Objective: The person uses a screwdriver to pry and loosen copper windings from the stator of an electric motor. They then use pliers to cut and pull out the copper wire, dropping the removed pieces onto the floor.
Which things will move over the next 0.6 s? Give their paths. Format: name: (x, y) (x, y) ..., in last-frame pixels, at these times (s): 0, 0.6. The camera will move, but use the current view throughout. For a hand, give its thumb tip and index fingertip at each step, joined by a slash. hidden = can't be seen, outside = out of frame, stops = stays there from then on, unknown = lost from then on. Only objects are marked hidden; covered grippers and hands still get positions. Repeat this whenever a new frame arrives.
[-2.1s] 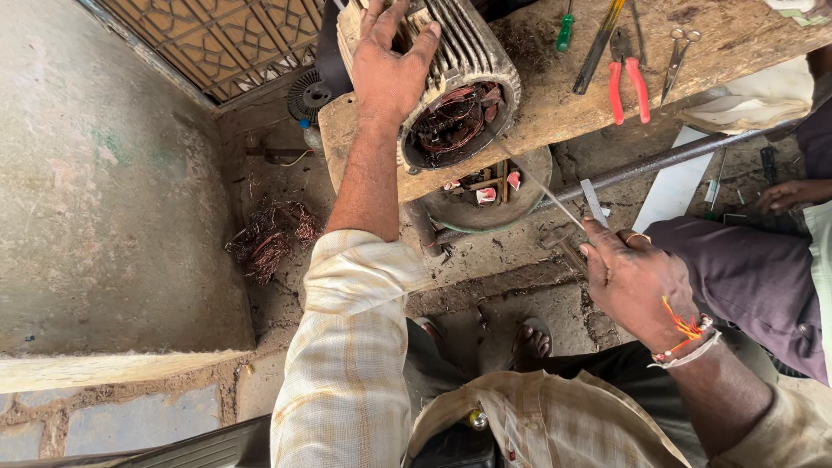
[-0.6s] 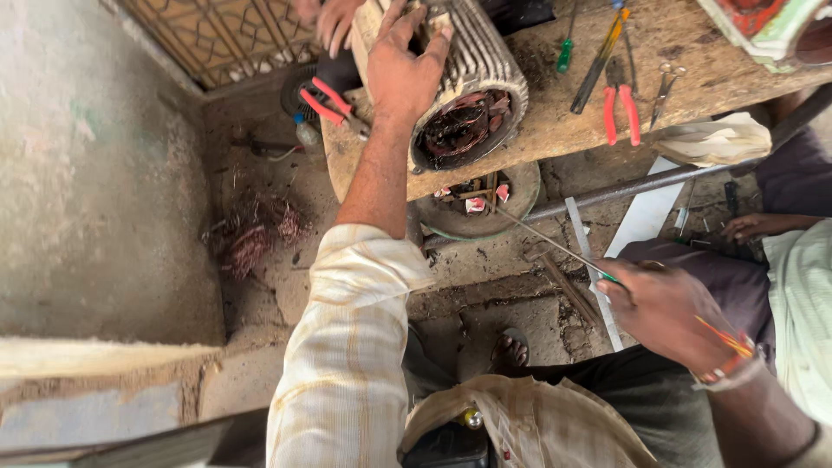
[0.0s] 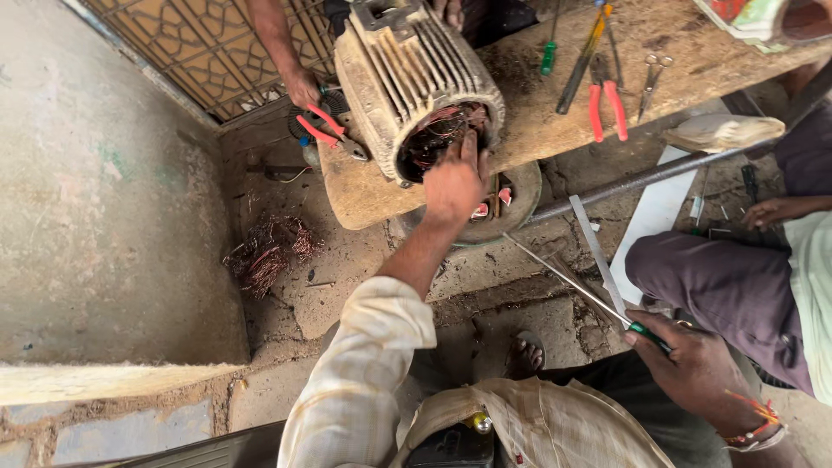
left hand: (482, 154)/(469, 135) (467, 168)/(462, 175)

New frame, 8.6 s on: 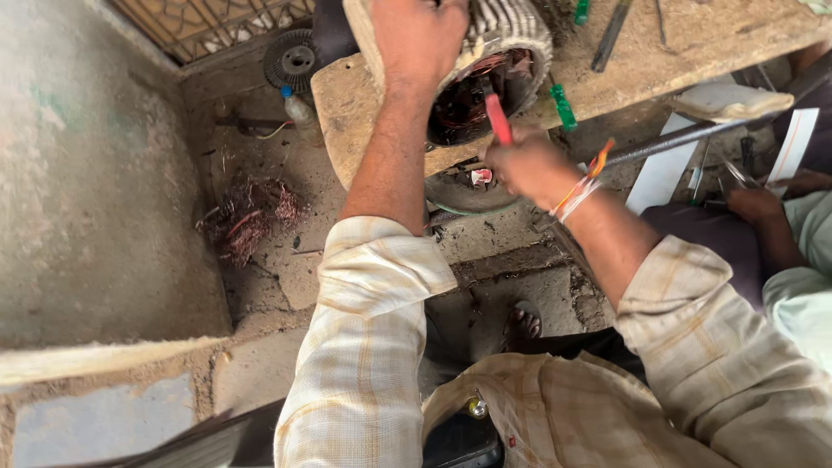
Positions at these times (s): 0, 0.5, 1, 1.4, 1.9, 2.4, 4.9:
red-handled pliers: (495, 113) (498, 122) (506, 128) (497, 130) (502, 127) (509, 162) (506, 131)
right hand: (487, 156)/(497, 160) (513, 126)/(496, 113) (508, 177)/(510, 165) (499, 177)/(515, 151) (496, 160)/(493, 157) (513, 184)/(497, 165) (507, 177)/(514, 155)

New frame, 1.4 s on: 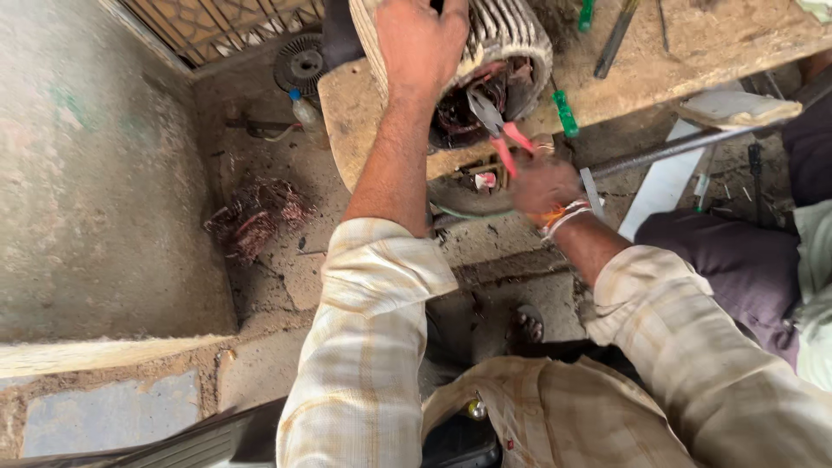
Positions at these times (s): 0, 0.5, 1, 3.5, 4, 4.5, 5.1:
red-handled pliers: (502, 135) (507, 133) (512, 167) (511, 137) (510, 157) (510, 127) (491, 95)
right hand: (503, 182)/(519, 156) (500, 165)/(497, 161) (516, 189)/(500, 169) (511, 182)/(519, 160) (506, 191)/(522, 178) (517, 168)/(494, 124) (482, 133)/(491, 134)

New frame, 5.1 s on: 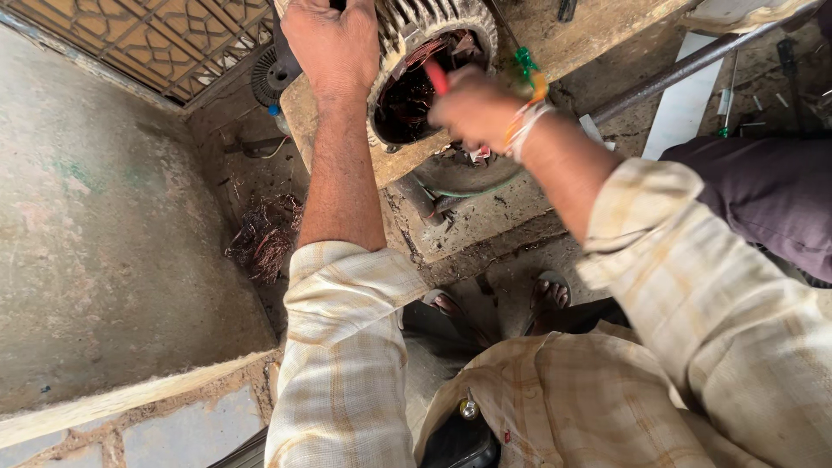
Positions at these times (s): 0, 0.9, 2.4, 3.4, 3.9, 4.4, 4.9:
red-handled pliers: (438, 78) (441, 92) (451, 109) (469, 128) (441, 87) (437, 81) (443, 88)
left hand: outside/(357, 12) outside outside outside/(349, 24) outside outside outside
right hand: (439, 120)/(449, 118) (453, 139)/(469, 128) (468, 164)/(481, 162) (479, 172)/(463, 164) (436, 70)/(423, 77) (421, 78)/(420, 86) (434, 75)/(428, 87)

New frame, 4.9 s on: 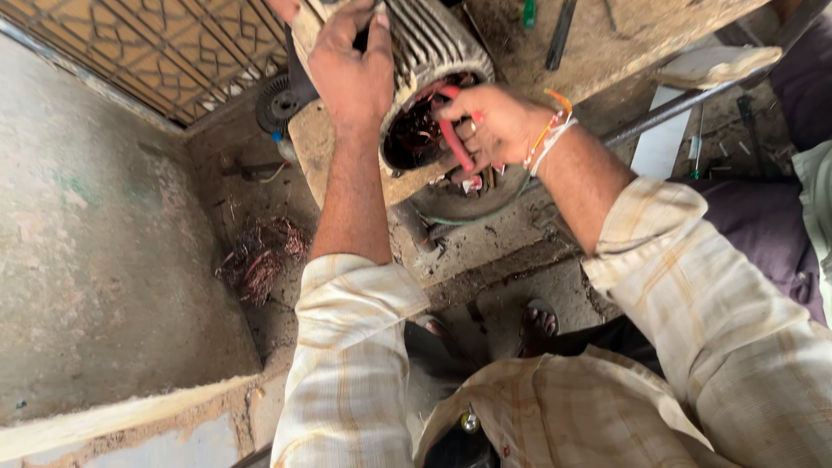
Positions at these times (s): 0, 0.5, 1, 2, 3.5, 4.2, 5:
red-handled pliers: (450, 120) (435, 117) (449, 112) (445, 124) (454, 124) (453, 140) (464, 140)
left hand: (374, 16)/(369, 11) (377, 13)/(372, 7) (375, 13)/(374, 8) (378, 19)/(373, 17) (377, 29)/(370, 15) (381, 25)/(383, 22) (380, 22)/(379, 16)
right hand: (443, 108)/(436, 119) (438, 152)/(444, 147) (446, 126)/(446, 130) (448, 169)/(453, 150) (451, 160)/(452, 160) (464, 129)/(443, 135) (461, 152)/(454, 146)

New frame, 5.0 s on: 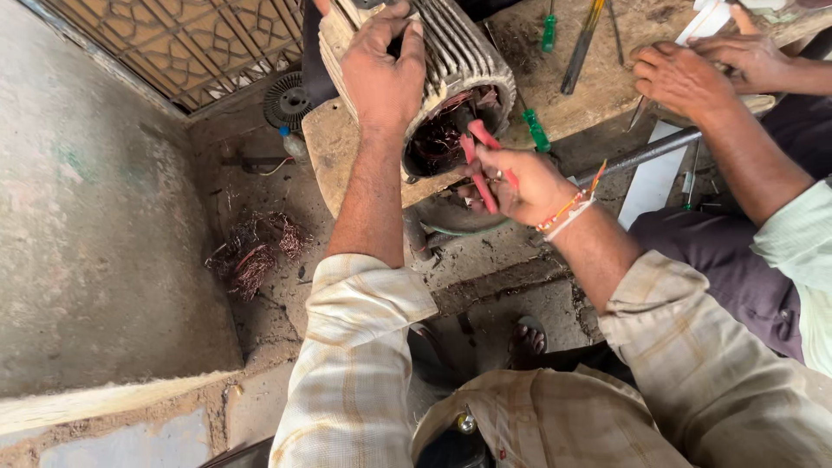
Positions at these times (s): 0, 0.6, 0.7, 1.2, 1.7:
red-handled pliers: (478, 152) (476, 163) (486, 163) stops
right hand: (475, 163)/(468, 157) (494, 211)/(492, 199) (490, 193)/(482, 193) (472, 200)/(465, 194) (496, 222)/(501, 194)

